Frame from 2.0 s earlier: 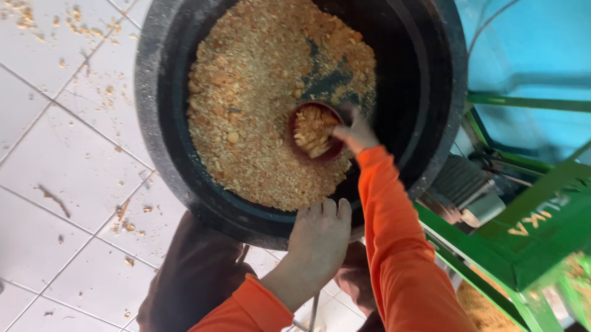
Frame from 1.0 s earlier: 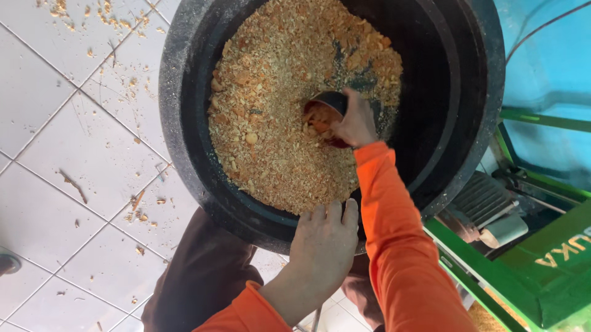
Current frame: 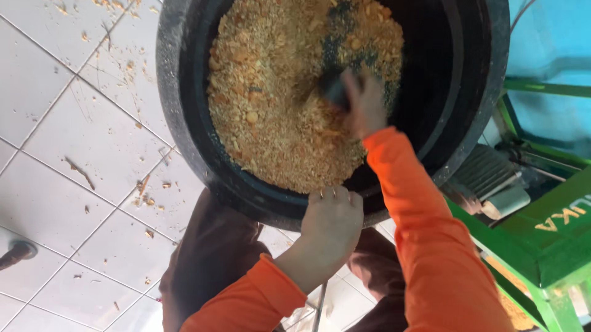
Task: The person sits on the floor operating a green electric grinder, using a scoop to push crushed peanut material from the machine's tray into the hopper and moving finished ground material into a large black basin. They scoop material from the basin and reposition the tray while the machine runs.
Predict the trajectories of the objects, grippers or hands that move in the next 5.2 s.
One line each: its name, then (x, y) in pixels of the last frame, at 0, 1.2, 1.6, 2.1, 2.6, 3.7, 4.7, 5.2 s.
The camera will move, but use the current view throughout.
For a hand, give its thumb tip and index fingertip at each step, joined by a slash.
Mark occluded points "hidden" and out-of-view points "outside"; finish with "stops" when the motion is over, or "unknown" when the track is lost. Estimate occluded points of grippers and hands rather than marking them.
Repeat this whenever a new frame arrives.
small black scoop bowl with red interior: (338, 90) (329, 160) (357, 219) outside outside outside outside outside
left hand: (349, 218)/(346, 200) (339, 201)/(326, 189) (377, 144)/(354, 86) (433, 188)/(425, 109) outside/(400, 137) outside outside outside
right hand: (333, 103)/(339, 58) (348, 120)/(348, 104) (409, 146)/(368, 116) (454, 210)/(409, 153) (486, 261)/(414, 190) outside outside outside

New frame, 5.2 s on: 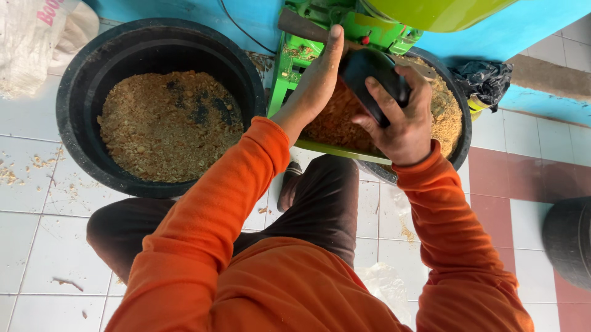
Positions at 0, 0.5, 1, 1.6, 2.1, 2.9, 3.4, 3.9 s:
small black scoop bowl with red interior: (374, 85) (392, 84) (409, 78) (384, 77) (391, 89) (144, 94) (194, 108) (170, 103)
left hand: (332, 31)/(361, 42) (328, 38)/(343, 43) (341, 69)/(345, 41) (334, 104)/(335, 101) (315, 126)/(311, 126) (143, 120)/(140, 119) (114, 116)/(97, 109) (124, 117)/(112, 114)
right hand: (350, 120)/(371, 81) (373, 125)/(402, 83) (398, 134)/(432, 88) (379, 112)/(404, 66) (381, 133)/(401, 88) (188, 111)/(191, 69) (228, 133)/(209, 111) (184, 147)/(186, 143)

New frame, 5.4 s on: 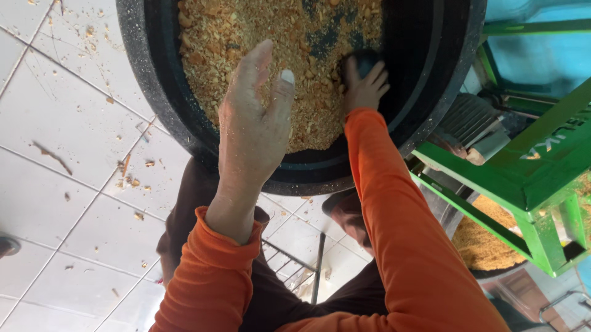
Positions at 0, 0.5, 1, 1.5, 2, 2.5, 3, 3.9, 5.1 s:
small black scoop bowl with red interior: (361, 69) (310, 122) (355, 48) (331, 99) (355, 3) (294, 92) (309, 129) (401, 275) hidden
left hand: (286, 75)/(266, 41) (286, 70)/(266, 34) (279, 71)/(260, 36) (211, 50)/(205, 27) (223, 60)/(215, 32) (227, 53)/(224, 28) (248, 46)/(239, 21) (423, 134)/(421, 53) outside
right hand: (347, 90)/(352, 45) (299, 125)/(328, 85) (343, 67)/(364, 12) (318, 91)/(352, 75) (331, 10)/outside (299, 110)/(294, 60) (320, 116)/(319, 79) (433, 153)/(386, 105) outside

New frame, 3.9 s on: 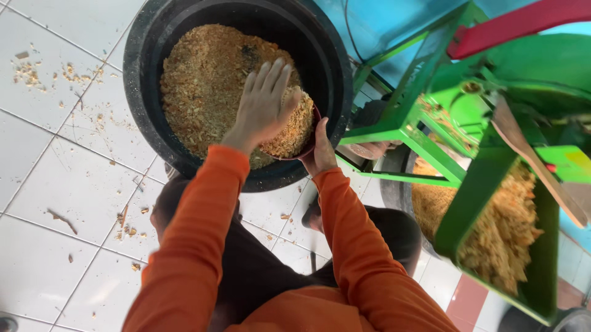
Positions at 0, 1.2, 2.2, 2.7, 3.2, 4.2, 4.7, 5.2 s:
small black scoop bowl with red interior: (291, 127) (455, 155) (484, 153) (493, 156) (510, 164) (527, 187) (533, 188) (408, 78)
left hand: (306, 88)/(292, 53) (577, 261)/outside (539, 161)/(503, 113) (522, 152)/(487, 116) (530, 160)/(502, 122) (533, 167)/(501, 132) (527, 167)/(496, 127) (384, 134)/(396, 72)
right hand: (326, 106)/(296, 96) outside/(579, 180) (563, 246)/outside (529, 249)/outside (530, 257)/outside (543, 302)/outside (537, 302)/outside (512, 198)/outside

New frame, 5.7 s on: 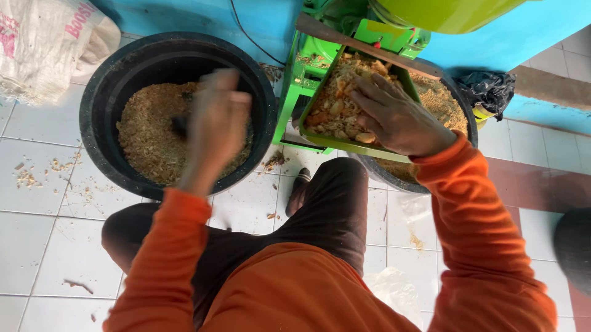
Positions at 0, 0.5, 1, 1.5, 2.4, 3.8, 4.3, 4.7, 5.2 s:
flat wooden spatula: (368, 48) (368, 48) (397, 49) (408, 37) (513, 76) (564, 47) (562, 14) (557, 0) (577, 6)
left hand: (237, 101)/(232, 79) (328, 96)/(330, 76) (344, 64)/(336, 55) (341, 79)/(334, 64) (360, 60)/(364, 55) (279, 54)/(275, 50) (276, 45)/(277, 38) (350, 58)/(342, 67) (356, 63)/(343, 73)
right hand: (362, 122)/(355, 92) (367, 87)/(363, 63) (408, 68)/(411, 54) (410, 82)/(409, 67) (535, 91)/(557, 104) (475, 62)/(494, 72) (476, 33)/(499, 34) (451, 36)/(480, 32) (437, 52)/(455, 48)

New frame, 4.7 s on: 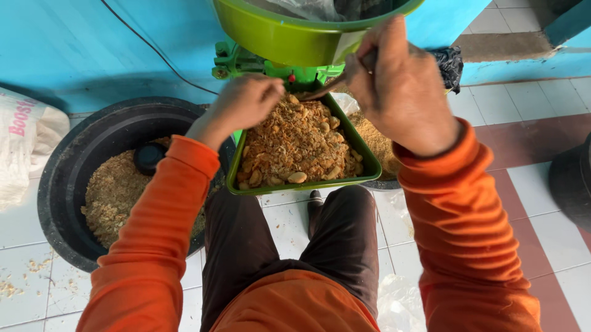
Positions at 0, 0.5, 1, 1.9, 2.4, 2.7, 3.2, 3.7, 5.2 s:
flat wooden spatula: (336, 82) (333, 91) (330, 96) (340, 93) (339, 98) (341, 106) (349, 92) (348, 108) (350, 127)
left hand: (279, 90)/(277, 99) (289, 92)/(282, 103) (290, 96)/(294, 98) (266, 72)/(265, 64) (277, 62)/(277, 59) (275, 66)/(273, 65) (288, 97)/(281, 99) (292, 116)/(296, 115) (285, 144)/(286, 125)
right hand: (347, 61)/(370, 53) (339, 80)/(351, 74) (345, 82)/(366, 75) (356, 78)/(372, 75) (359, 93)/(374, 94) (358, 110)/(371, 109) (373, 78)/(389, 72) (372, 92)/(390, 83) (377, 140)/(389, 139)

